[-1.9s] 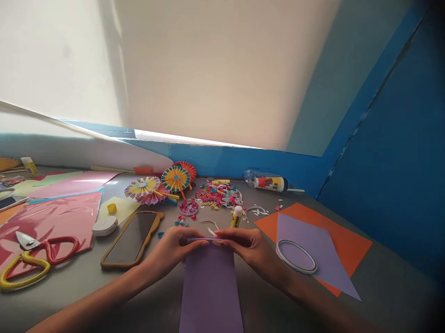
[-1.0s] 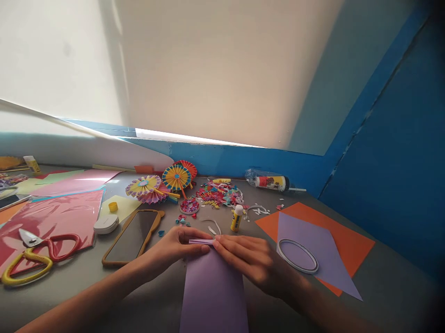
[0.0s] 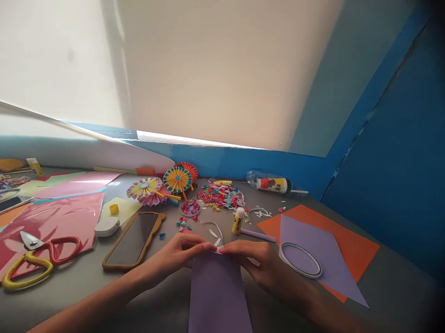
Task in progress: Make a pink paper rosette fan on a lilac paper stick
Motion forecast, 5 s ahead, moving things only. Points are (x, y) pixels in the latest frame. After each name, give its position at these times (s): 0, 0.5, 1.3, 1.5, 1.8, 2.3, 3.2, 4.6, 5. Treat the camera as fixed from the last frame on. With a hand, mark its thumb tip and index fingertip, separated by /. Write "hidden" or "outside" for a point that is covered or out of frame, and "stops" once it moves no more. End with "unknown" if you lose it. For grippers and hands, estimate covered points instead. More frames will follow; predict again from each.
left hand: (211, 244)/(217, 254) (217, 258)/(219, 264) (217, 261)/(218, 265) (217, 260)/(217, 265) (217, 260)/(220, 269) (214, 258)/(218, 258) (215, 262)/(223, 263) (216, 261)/(219, 257) (217, 262)/(221, 261)
right hand: (232, 258)/(219, 253) (224, 253)/(219, 256) (225, 257)/(220, 264) (224, 257)/(222, 264) (225, 256)/(223, 265) (229, 259)/(218, 256) (224, 261)/(220, 263) (232, 263)/(220, 259) (229, 259)/(221, 259)

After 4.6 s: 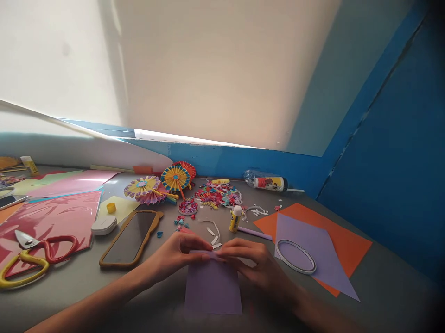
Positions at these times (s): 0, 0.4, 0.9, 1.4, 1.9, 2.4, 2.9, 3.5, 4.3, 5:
lilac paper strip: (212, 284) (215, 289) (213, 277) (212, 273) (215, 274) (213, 269) (215, 267) (216, 262) stops
left hand: (213, 258)/(216, 254) (213, 259)/(218, 258) (211, 260)/(218, 252) (210, 249)/(217, 250) (212, 259)/(219, 251) (213, 261)/(218, 256) (214, 257)/(221, 255) (214, 259)/(219, 254) (219, 264)/(215, 258) (218, 256)/(223, 249)
right hand: (228, 259)/(216, 256) (225, 255)/(218, 256) (226, 254)/(217, 252) (228, 258)/(218, 255) (224, 256)/(217, 257) (226, 258)/(218, 255) (229, 265)/(216, 260) (225, 255)/(219, 258) (212, 291)/(213, 230) (211, 292)/(213, 229)

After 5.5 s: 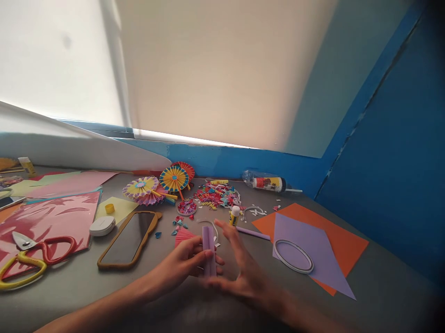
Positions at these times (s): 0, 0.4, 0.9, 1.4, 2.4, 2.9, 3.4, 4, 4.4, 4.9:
lilac paper strip: (209, 253) (220, 283) (221, 275) (222, 280) (223, 280) (220, 283) (216, 290) (218, 266) (217, 266) (218, 286)
uncapped yellow glue stick: (234, 218) (234, 218) (234, 218) (234, 218) (247, 235) (229, 251) (226, 267) (224, 289) (225, 282) (230, 254)
left hand: (217, 251)/(220, 250) (222, 274)/(212, 260) (226, 281)/(216, 271) (219, 272)/(222, 266) (223, 294)/(233, 264) (218, 308)/(224, 252) (221, 322)/(224, 252) outside/(225, 251) outside/(223, 250) (220, 330)/(225, 248)
right hand: (211, 283)/(215, 226) (215, 244)/(218, 256) (216, 246)/(220, 256) (223, 249)/(227, 258) (236, 227)/(233, 233) (219, 249)/(233, 264) (215, 265)/(229, 279) (216, 278)/(231, 288) (216, 278)/(231, 286) (218, 261)/(232, 271)

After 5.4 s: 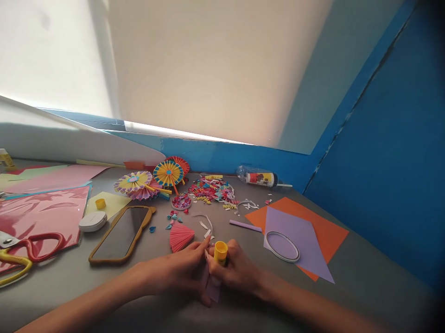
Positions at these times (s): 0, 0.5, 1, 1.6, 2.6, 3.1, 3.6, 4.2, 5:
lilac paper strip: (211, 283) (215, 273) (215, 270) (212, 279) (213, 273) (215, 271) (216, 271) (213, 263) (212, 260)
uncapped yellow glue stick: (219, 259) (227, 234) (238, 225) (220, 253) (224, 243) (272, 185) (226, 212) stops
left hand: (212, 304)/(219, 239) (213, 304)/(220, 243) (212, 306)/(216, 243) (211, 309)/(219, 241) (212, 306)/(217, 234) (210, 309)/(213, 230) (213, 275)/(221, 236) (211, 261)/(214, 259) (211, 253)/(217, 253)
right hand: (213, 248)/(226, 258) (215, 241)/(228, 251) (229, 218)/(234, 232) (213, 246)/(225, 256) (212, 250)/(223, 262) (255, 190)/(255, 177) (226, 215)/(218, 215) (233, 215)/(230, 200) (224, 239)/(215, 243)

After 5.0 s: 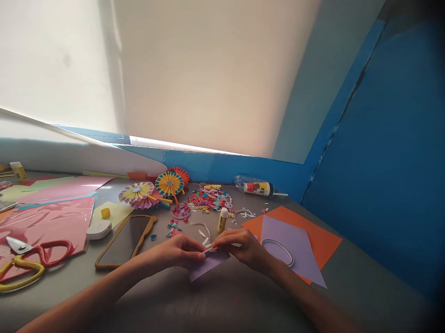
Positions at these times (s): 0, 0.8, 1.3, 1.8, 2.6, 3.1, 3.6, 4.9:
lilac paper strip: (208, 265) (208, 265) (208, 259) (211, 256) (206, 254) (206, 251) (208, 251) (208, 243)
left hand: (207, 258)/(213, 258) (207, 259)/(209, 265) (206, 251)/(211, 258) (206, 255)/(214, 254) (204, 249)/(210, 258) (204, 253)/(209, 252) (205, 254)/(205, 258) (209, 242)/(212, 247)
right hand: (219, 245)/(211, 249) (215, 248)/(209, 252) (220, 246)/(208, 251) (215, 246)/(211, 250) (217, 249)/(207, 251) (213, 251)/(207, 249) (210, 253)/(207, 248) (214, 235)/(210, 236)

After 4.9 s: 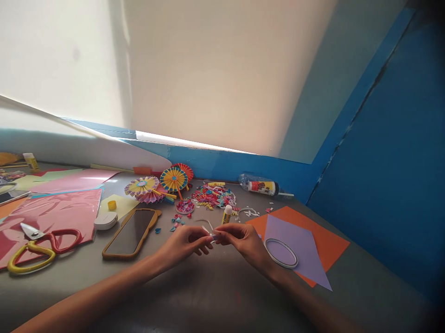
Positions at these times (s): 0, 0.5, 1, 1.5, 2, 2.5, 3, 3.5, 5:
lilac paper strip: (212, 239) (216, 240) (214, 247) (217, 241) (216, 240) (214, 247) (218, 239) (218, 227) (229, 210)
pink pleated paper: (184, 231) (184, 231) (184, 231) (184, 231) (184, 231) (184, 231) (184, 231) (188, 235) (208, 213)
left hand: (214, 238)/(216, 243) (214, 246)/(222, 246) (217, 257)/(227, 255) (221, 248)/(230, 252) (218, 243)/(218, 257) (216, 248)/(216, 263) (206, 242)/(208, 231) (195, 234)/(192, 239) (197, 214)/(200, 217)
right hand: (219, 231)/(214, 232) (221, 230)/(218, 236) (220, 234)/(221, 242) (216, 239)/(219, 246) (217, 233)/(221, 245) (218, 238)/(221, 250) (223, 235)/(223, 247) (222, 224)/(222, 234) (217, 214)/(213, 214)

